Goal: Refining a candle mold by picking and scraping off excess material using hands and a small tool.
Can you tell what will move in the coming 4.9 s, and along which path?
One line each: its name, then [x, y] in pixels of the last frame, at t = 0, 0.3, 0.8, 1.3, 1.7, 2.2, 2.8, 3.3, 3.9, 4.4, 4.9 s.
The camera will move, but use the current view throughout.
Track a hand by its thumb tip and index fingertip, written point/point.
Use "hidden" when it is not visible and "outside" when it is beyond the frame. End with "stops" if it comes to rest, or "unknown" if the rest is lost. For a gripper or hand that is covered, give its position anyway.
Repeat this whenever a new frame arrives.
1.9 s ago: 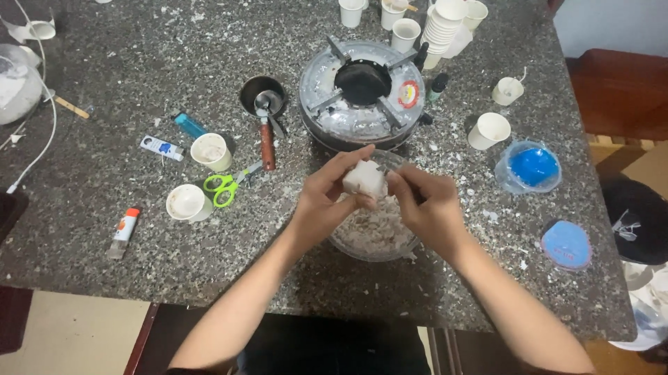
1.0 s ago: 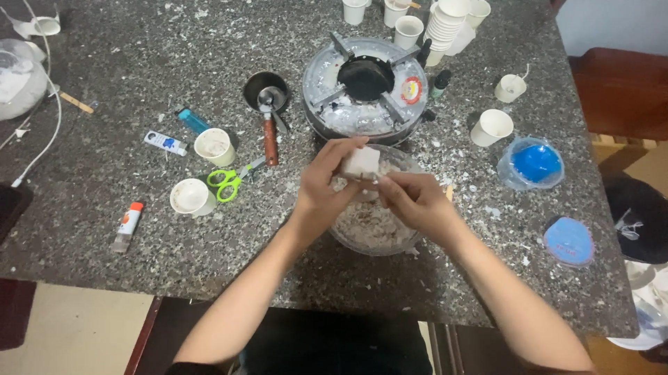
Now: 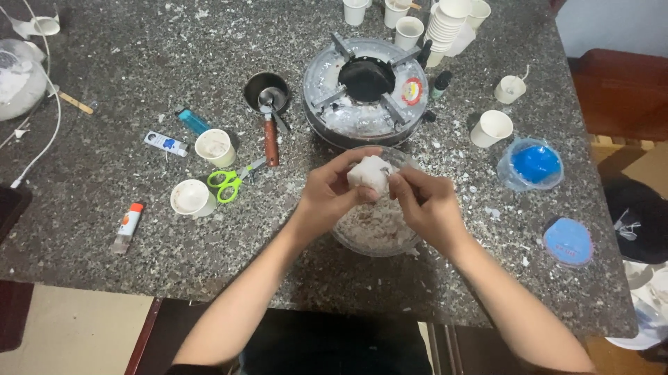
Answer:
small metal blade: [387, 172] [387, 177] [396, 183] [390, 176] [387, 179] [406, 164] [383, 181] [384, 180] [390, 192] [382, 194] [378, 186]
right hand: [390, 172]/[390, 197] [390, 175]/[390, 206] [400, 172]/[396, 190] [392, 178]/[390, 202] [390, 180]/[390, 204] [416, 166]/[407, 173] [396, 182]/[394, 183] [404, 180]/[403, 183] [399, 196]/[392, 159] [392, 200]/[389, 168] [390, 194]/[383, 162]

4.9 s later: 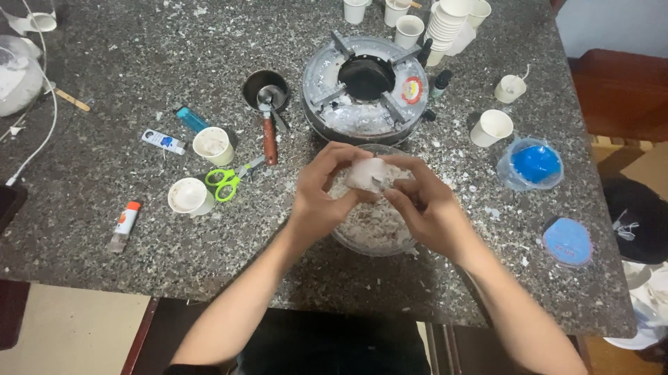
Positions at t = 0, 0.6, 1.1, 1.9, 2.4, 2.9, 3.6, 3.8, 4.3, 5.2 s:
white wax block: [366, 174] [369, 178] [370, 182] [369, 174] [368, 172] [370, 173] [357, 164] [367, 169] [369, 174] [372, 176]
small metal blade: [378, 184] [382, 195] [389, 179] [382, 193] [380, 193] [395, 168] [385, 165] [383, 178] [382, 192] [386, 182]
left hand: [381, 193]/[369, 158] [385, 198]/[376, 158] [387, 201]/[378, 162] [382, 197]/[373, 157] [381, 194]/[371, 154] [379, 202]/[363, 161] [368, 184]/[360, 145] [376, 190]/[369, 146] [377, 192]/[372, 152] [380, 195]/[377, 158]
right hand: [390, 193]/[383, 161] [392, 198]/[381, 162] [398, 188]/[387, 166] [394, 201]/[382, 169] [391, 203]/[381, 168] [398, 176]/[386, 165] [395, 166]/[377, 164] [391, 187]/[379, 152] [392, 197]/[380, 152] [396, 190]/[385, 164]

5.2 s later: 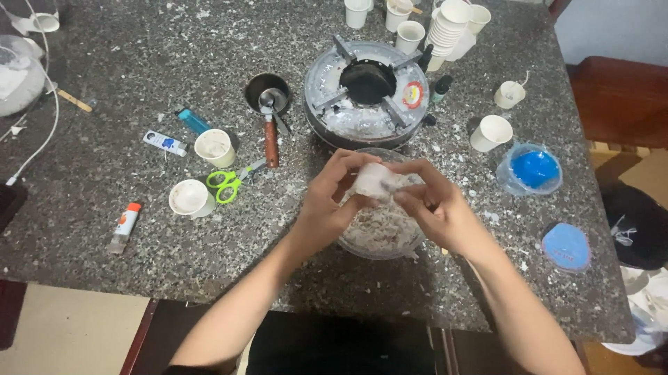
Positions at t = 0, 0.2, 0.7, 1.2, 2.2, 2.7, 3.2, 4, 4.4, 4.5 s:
small metal blade: [387, 186] [389, 178] [391, 180] [383, 192] [396, 175] [387, 187] [384, 188] [384, 197] [384, 203] [387, 195]
right hand: [398, 195]/[386, 169] [399, 190]/[386, 167] [403, 193]/[391, 171] [394, 202]/[385, 170] [403, 184]/[385, 164] [402, 194]/[383, 164] [399, 194]/[381, 163] [394, 205]/[385, 174] [396, 212]/[384, 177] [398, 206]/[387, 176]

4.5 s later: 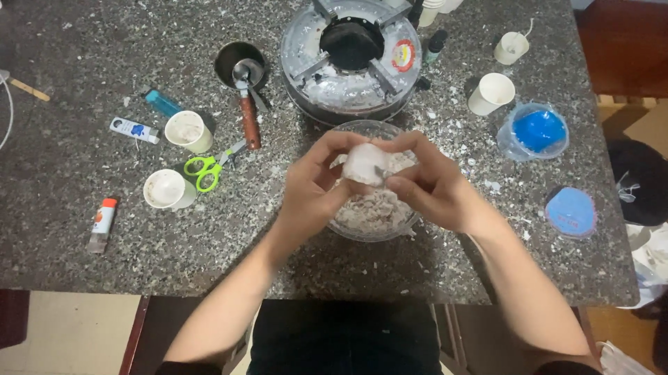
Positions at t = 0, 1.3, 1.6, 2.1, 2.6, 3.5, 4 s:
small metal blade: [380, 173] [378, 183] [392, 166] [379, 174] [390, 156] [380, 168] [383, 176]
right hand: [392, 183]/[378, 151] [395, 188]/[375, 154] [399, 180]/[381, 155] [390, 186]/[373, 154] [398, 167]/[382, 152] [388, 171]/[379, 132] [395, 185]/[387, 149]

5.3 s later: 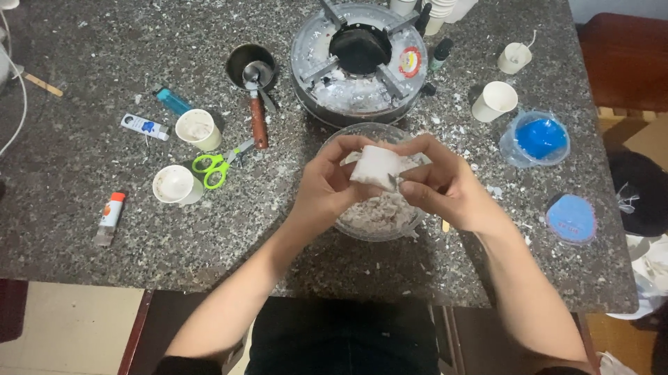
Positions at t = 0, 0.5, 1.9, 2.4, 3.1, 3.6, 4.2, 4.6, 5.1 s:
white wax block: [377, 167] [377, 165] [359, 146] [358, 150] [360, 149] [357, 148] [355, 149] [354, 151] [359, 148]
small metal blade: [394, 181] [400, 154] [381, 168] [374, 174] [387, 147] [375, 170] [373, 166] [376, 162] [380, 148]
left hand: [383, 192]/[372, 149] [395, 190]/[379, 140] [376, 173]/[359, 125] [373, 172]/[359, 128] [384, 174]/[361, 134] [371, 168]/[358, 126] [375, 173]/[360, 129] [381, 172]/[352, 133] [380, 171]/[360, 130]
right hand: [404, 188]/[388, 152] [409, 164]/[392, 150] [386, 165]/[376, 128] [381, 177]/[375, 136] [392, 155]/[385, 143] [381, 172]/[371, 128] [377, 171]/[370, 133] [381, 168]/[368, 134] [379, 161]/[386, 151]

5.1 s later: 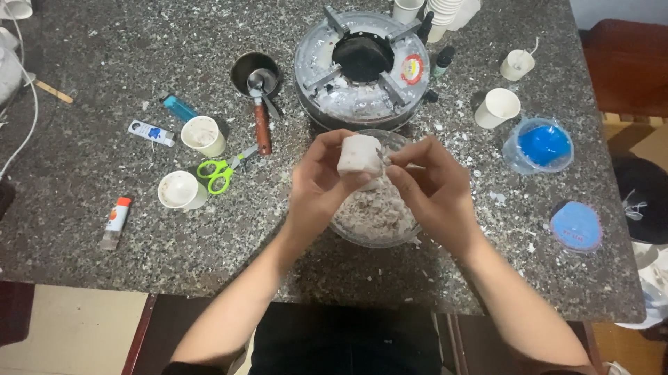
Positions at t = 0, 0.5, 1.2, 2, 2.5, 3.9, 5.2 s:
small metal blade: [381, 156] [379, 174] [391, 153] [377, 161] [371, 169] [378, 168] [386, 159]
left hand: [381, 179]/[361, 139] [368, 175]/[361, 136] [366, 172]/[354, 134] [367, 171]/[355, 133] [365, 172]/[359, 136] [374, 185]/[368, 144] [382, 190]/[371, 149]
right hand: [380, 170]/[387, 159] [379, 180]/[380, 180] [393, 164]/[395, 161] [382, 165]/[382, 175] [380, 174]/[380, 182] [386, 170]/[389, 182] [390, 167]/[388, 158]

